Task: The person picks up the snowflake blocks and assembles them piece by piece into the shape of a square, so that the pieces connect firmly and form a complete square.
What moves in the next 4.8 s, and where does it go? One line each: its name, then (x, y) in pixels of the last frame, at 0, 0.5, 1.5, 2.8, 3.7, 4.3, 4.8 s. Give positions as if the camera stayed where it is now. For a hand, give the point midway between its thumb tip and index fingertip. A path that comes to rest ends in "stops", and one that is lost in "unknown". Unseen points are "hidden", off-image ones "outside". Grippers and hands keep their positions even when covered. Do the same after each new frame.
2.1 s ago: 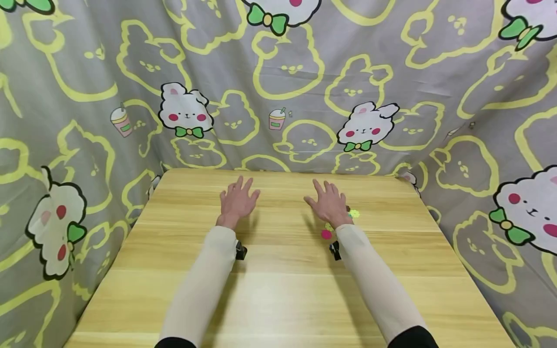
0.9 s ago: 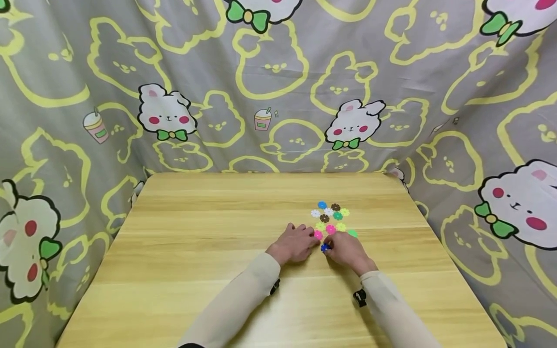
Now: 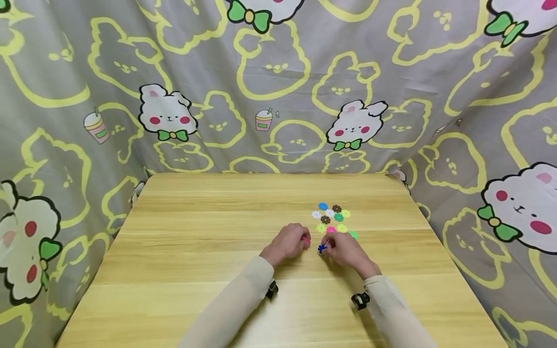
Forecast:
pink snowflake block: (306, 240) (281, 217) (270, 219) (270, 218) (273, 222) (261, 218) (262, 219)
dark blue snowflake block: (322, 248) (306, 226) (282, 221) (281, 219) (280, 223) (271, 218) (272, 218)
left hand: (309, 244) (281, 216) (270, 216) (269, 217) (273, 221) (262, 216) (262, 216)
right hand: (324, 251) (307, 231) (282, 225) (280, 223) (280, 226) (312, 216) (321, 226)

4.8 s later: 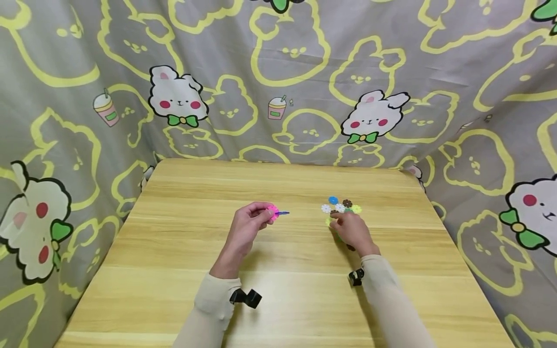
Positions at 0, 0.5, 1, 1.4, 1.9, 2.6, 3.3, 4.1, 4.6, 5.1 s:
yellow snowflake block: (330, 222) (330, 221) (329, 221) (330, 222) (324, 219) (306, 210) (297, 216) stops
left hand: (273, 210) (273, 211) (274, 212) (273, 212) (273, 211) (276, 212) (278, 213) (280, 216) (279, 216) (284, 209)
right hand: (332, 222) (331, 222) (332, 225) (331, 226) (322, 220) (306, 212) (296, 217) stops

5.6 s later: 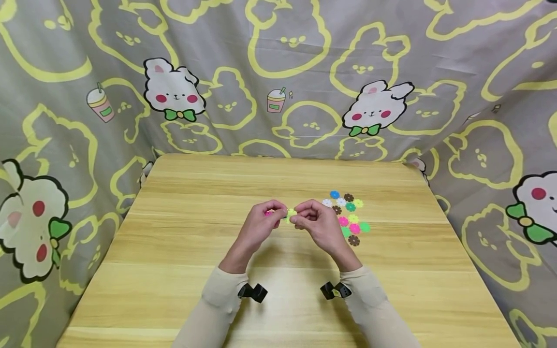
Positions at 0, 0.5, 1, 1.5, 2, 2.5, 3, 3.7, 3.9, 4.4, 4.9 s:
light green snowflake block: (346, 232) (346, 232) (346, 232) (344, 230) (344, 230) (346, 228) (339, 221) (302, 214) stops
right hand: (293, 216) (314, 207) (343, 227) (343, 233) (344, 234) (349, 236) (344, 222) (304, 218) stops

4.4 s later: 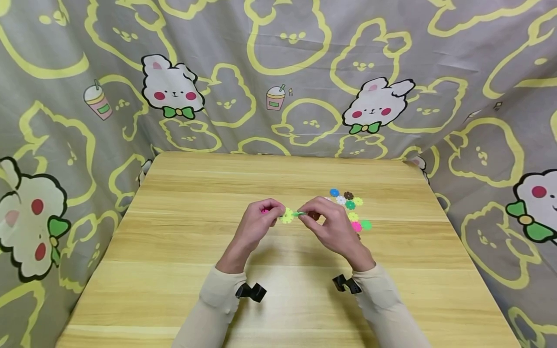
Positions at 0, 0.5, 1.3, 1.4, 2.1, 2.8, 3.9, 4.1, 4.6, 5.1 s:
brown snowflake block: hidden (353, 236) (353, 236) (353, 236) (353, 236) (353, 236) (355, 234) (355, 234) (355, 234) (333, 210)
right hand: (300, 217) (301, 217) (295, 217) (296, 217) (338, 210) (351, 230) (354, 238) (355, 238) (354, 240) (334, 214)

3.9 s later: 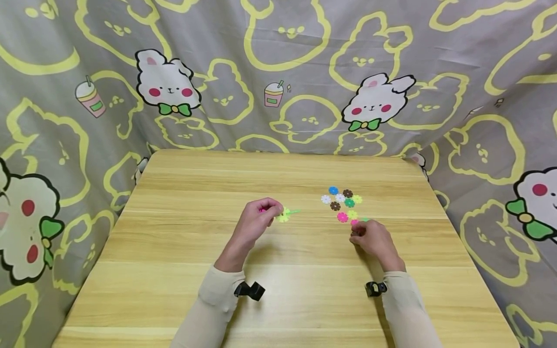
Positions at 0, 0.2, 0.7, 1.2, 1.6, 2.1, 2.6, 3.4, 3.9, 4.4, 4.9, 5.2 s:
pink snowflake block: (262, 210) (262, 210) (262, 210) (262, 210) (262, 209) (262, 210) (262, 212) (264, 213) (263, 215) (278, 247) (277, 247) (270, 244)
dark blue snowflake block: hidden hidden hidden hidden hidden hidden hidden hidden hidden (284, 238) (281, 237) (273, 233)
yellow snowflake block: (284, 215) (284, 215) (284, 215) (284, 215) (283, 214) (284, 216) (283, 216) (286, 218) (287, 216) (291, 229) (286, 227) (277, 222)
light green snowflake block: (294, 212) (294, 212) (294, 212) (294, 212) (293, 211) (295, 213) (294, 216) (294, 216) (295, 212) (296, 221) (288, 218) (278, 211)
brown snowflake block: (355, 234) (355, 234) (355, 234) (333, 211) (318, 209) (307, 214) (306, 217) (305, 215) (306, 210) (303, 213) (298, 209) (286, 201)
left hand: (283, 211) (282, 211) (283, 211) (282, 210) (283, 209) (283, 211) (283, 212) (285, 213) (286, 213) (297, 208) (294, 207) (283, 199)
right hand: (353, 237) (354, 237) (353, 239) (334, 213) (317, 205) (304, 209) (303, 212) (302, 211) (308, 206) (306, 205) (308, 203) (331, 203)

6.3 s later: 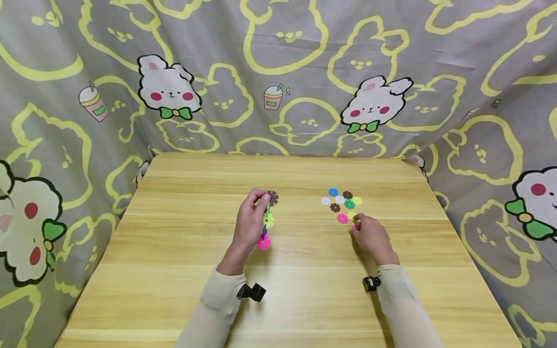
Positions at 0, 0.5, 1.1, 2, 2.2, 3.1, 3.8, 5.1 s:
pink snowflake block: (264, 243) (263, 243) (263, 244) (265, 246) (265, 246) (268, 247) (273, 250) (266, 247)
light green snowflake block: (269, 209) (268, 209) (268, 210) (270, 212) (271, 214) (275, 214) (278, 216) (268, 214)
brown snowflake block: (272, 198) (272, 198) (272, 199) (275, 202) (275, 202) (278, 203) (281, 205) (272, 202)
pink snowflake block: (358, 226) (360, 228) (359, 230) (305, 204) (295, 204) (290, 205) (290, 208) (282, 204)
left hand: (271, 196) (270, 197) (270, 198) (274, 200) (275, 201) (277, 202) (282, 203) (271, 200)
right hand: (354, 226) (360, 231) (358, 231) (307, 207) (299, 208) (291, 209) (293, 212) (325, 196)

